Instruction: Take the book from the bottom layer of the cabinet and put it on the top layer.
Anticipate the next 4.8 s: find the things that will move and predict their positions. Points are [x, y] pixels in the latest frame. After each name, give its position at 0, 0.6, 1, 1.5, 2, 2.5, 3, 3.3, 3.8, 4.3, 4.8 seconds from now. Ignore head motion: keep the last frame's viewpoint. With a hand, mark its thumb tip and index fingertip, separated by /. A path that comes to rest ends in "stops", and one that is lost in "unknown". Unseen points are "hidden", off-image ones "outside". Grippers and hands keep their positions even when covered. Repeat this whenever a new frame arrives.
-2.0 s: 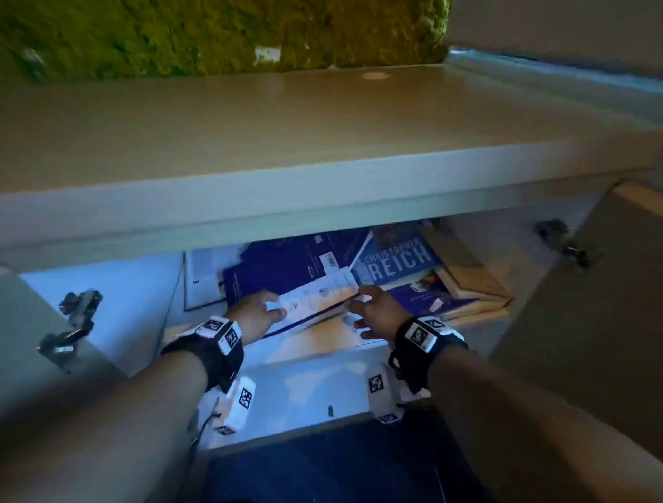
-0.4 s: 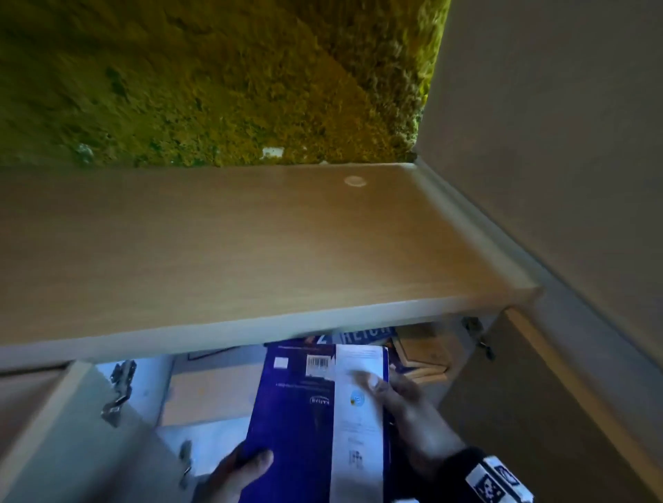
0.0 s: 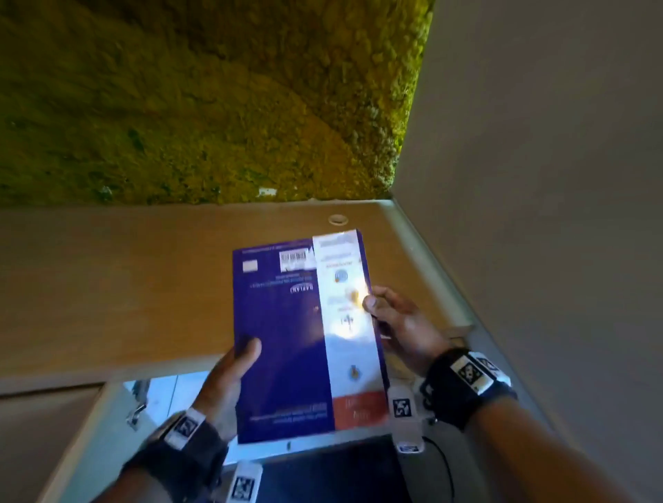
purple book with white stripe: [309, 334] [385, 279] [387, 274] [392, 306] stops
purple IELTS practice book: [283, 363] [283, 363] [283, 363] [283, 363] [284, 337] [286, 334] [286, 348] [287, 360] [299, 391] [358, 415] [356, 268]
left hand: [262, 346]/[276, 337] [369, 287]/[362, 278] [361, 317]/[355, 300] [352, 398]/[357, 399] [326, 367]/[325, 361] [296, 371]/[312, 351] [273, 364]/[265, 351] [275, 372]/[272, 367] [276, 394]/[280, 393] [324, 426]/[331, 417] [327, 277]/[330, 244]
right hand: [364, 302]/[359, 305] [417, 277]/[419, 279] [387, 306]/[392, 301] [372, 390]/[377, 377] [365, 358]/[368, 350] [342, 345]/[343, 345] [308, 354]/[317, 348] [311, 362]/[315, 360] [329, 399]/[324, 395] [418, 409]/[404, 402] [398, 288]/[391, 275]

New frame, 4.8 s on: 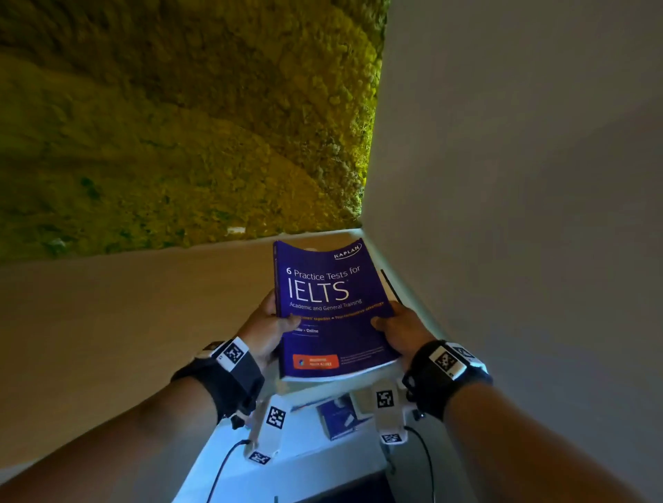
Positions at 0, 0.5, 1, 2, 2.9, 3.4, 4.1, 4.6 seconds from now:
purple IELTS practice book: [330, 308] [360, 302] [374, 307] stops
blue Christopher Reich book: hidden hidden hidden [315, 370] [291, 411] [312, 494] [287, 315] [278, 327]
left hand: [301, 323]/[302, 290] [348, 336]/[345, 310] [339, 435]/[346, 438] [301, 406]/[304, 377] [269, 419]/[274, 417] [288, 501]/[281, 499] [262, 314]/[246, 306] [278, 374]/[279, 357]
right hand: [373, 326]/[366, 312] [376, 334]/[382, 320] [360, 414]/[363, 421] [324, 396]/[326, 385] [303, 421]/[300, 413] outside/[327, 474] [303, 319]/[304, 304] [321, 360]/[320, 364]

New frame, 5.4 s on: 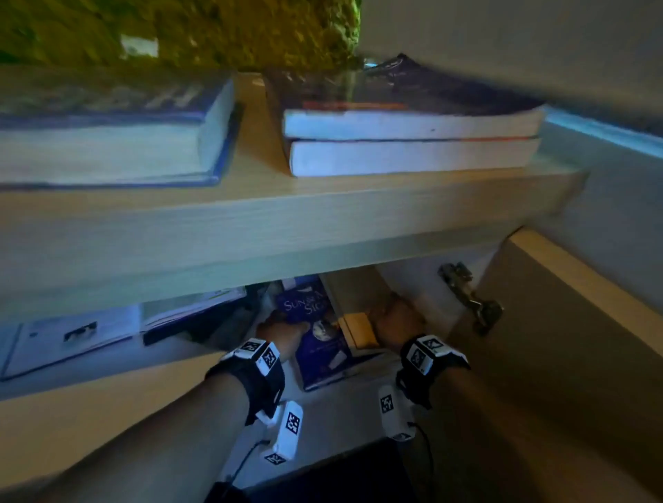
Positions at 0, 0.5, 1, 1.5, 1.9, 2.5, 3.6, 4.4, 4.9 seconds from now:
interleaved yellow and purple books: [337, 324] [332, 329] [319, 348] [294, 427] hidden outside outside stops
colorful History book: hidden hidden hidden hidden hidden hidden hidden [135, 294] [150, 295]
left hand: [311, 324]/[302, 331] [313, 295]/[307, 310] [290, 335]/[288, 333] [224, 391]/[223, 403] unknown
right hand: [372, 309]/[379, 311] [346, 332]/[356, 315] [349, 323]/[369, 337] [365, 394]/[379, 379] unknown

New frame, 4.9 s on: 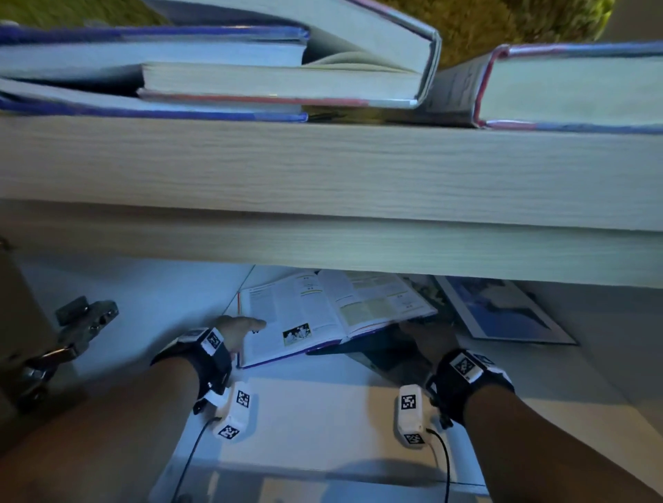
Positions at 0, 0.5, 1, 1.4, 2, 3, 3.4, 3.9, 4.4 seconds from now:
colorful History book: [329, 311] [359, 325] [331, 345] [359, 335] [385, 342] outside hidden hidden outside
dark green folders: [383, 342] [383, 342] [383, 342] [383, 342] [371, 311] [368, 390] hidden hidden outside
left hand: [265, 328]/[249, 335] [286, 369]/[266, 354] [272, 307]/[280, 337] [333, 310]/[340, 329] [345, 318]/[330, 331] [323, 429]/[280, 421] unknown
right hand: [402, 320]/[409, 325] [425, 313]/[420, 342] [365, 352]/[359, 352] [388, 332]/[394, 338] [412, 338]/[422, 355] outside unknown

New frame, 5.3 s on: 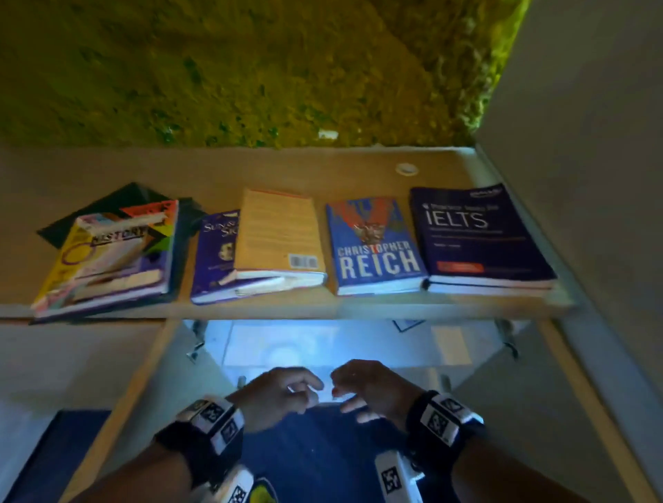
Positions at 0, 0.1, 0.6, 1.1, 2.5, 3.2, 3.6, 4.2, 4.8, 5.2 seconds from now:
blue picture book with white border: [407, 325] [407, 325] [404, 301] [408, 309] [406, 314] [402, 307] [399, 307] [402, 309] [405, 304] [381, 321]
red notebook with cream booklet: hidden hidden [333, 264] [333, 264] [333, 264] [333, 264] [344, 265] [386, 282] [404, 321] [381, 338]
left hand: [315, 398]/[323, 391] [339, 399]/[341, 398] [391, 334]/[386, 316] [385, 308]/[379, 310] [392, 303]/[379, 302] [380, 288]/[376, 291] [357, 283]/[351, 263] [363, 287]/[374, 285] [386, 304]/[375, 307] [369, 337]/[362, 325]
right hand: [331, 382]/[331, 383] [366, 389]/[369, 385] [397, 339]/[408, 324] [407, 319]/[412, 314] [418, 324]/[439, 317] [420, 321]/[424, 321] [417, 317]/[425, 316] [430, 310]/[428, 316] [422, 312]/[423, 310] [395, 333]/[400, 330]

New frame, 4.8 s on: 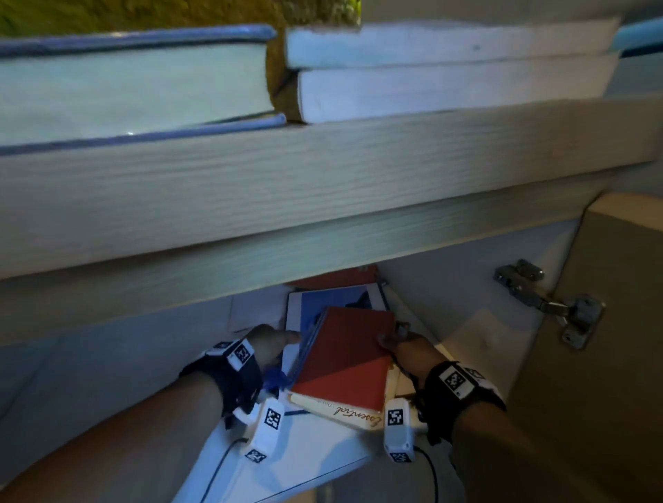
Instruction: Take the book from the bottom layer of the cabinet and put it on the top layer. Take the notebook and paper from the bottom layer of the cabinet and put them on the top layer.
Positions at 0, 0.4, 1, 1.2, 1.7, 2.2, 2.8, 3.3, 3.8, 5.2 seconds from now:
blue picture book with white border: [337, 327] [293, 368] hidden hidden hidden outside hidden hidden hidden hidden
red notebook with cream booklet: [345, 360] [303, 407] hidden hidden hidden outside hidden hidden hidden hidden
orange notebook: [337, 278] [337, 278] [337, 278] [337, 278] [337, 278] [337, 278] [337, 278] [337, 278] [337, 278] [351, 334]
white printed papers: [257, 309] [257, 309] [257, 309] [257, 309] [257, 309] [257, 309] [257, 309] [257, 309] [257, 309] [346, 396]
left hand: [305, 337]/[282, 348] [277, 413]/[267, 394] unknown
right hand: [371, 334]/[375, 336] [329, 386]/[343, 382] unknown

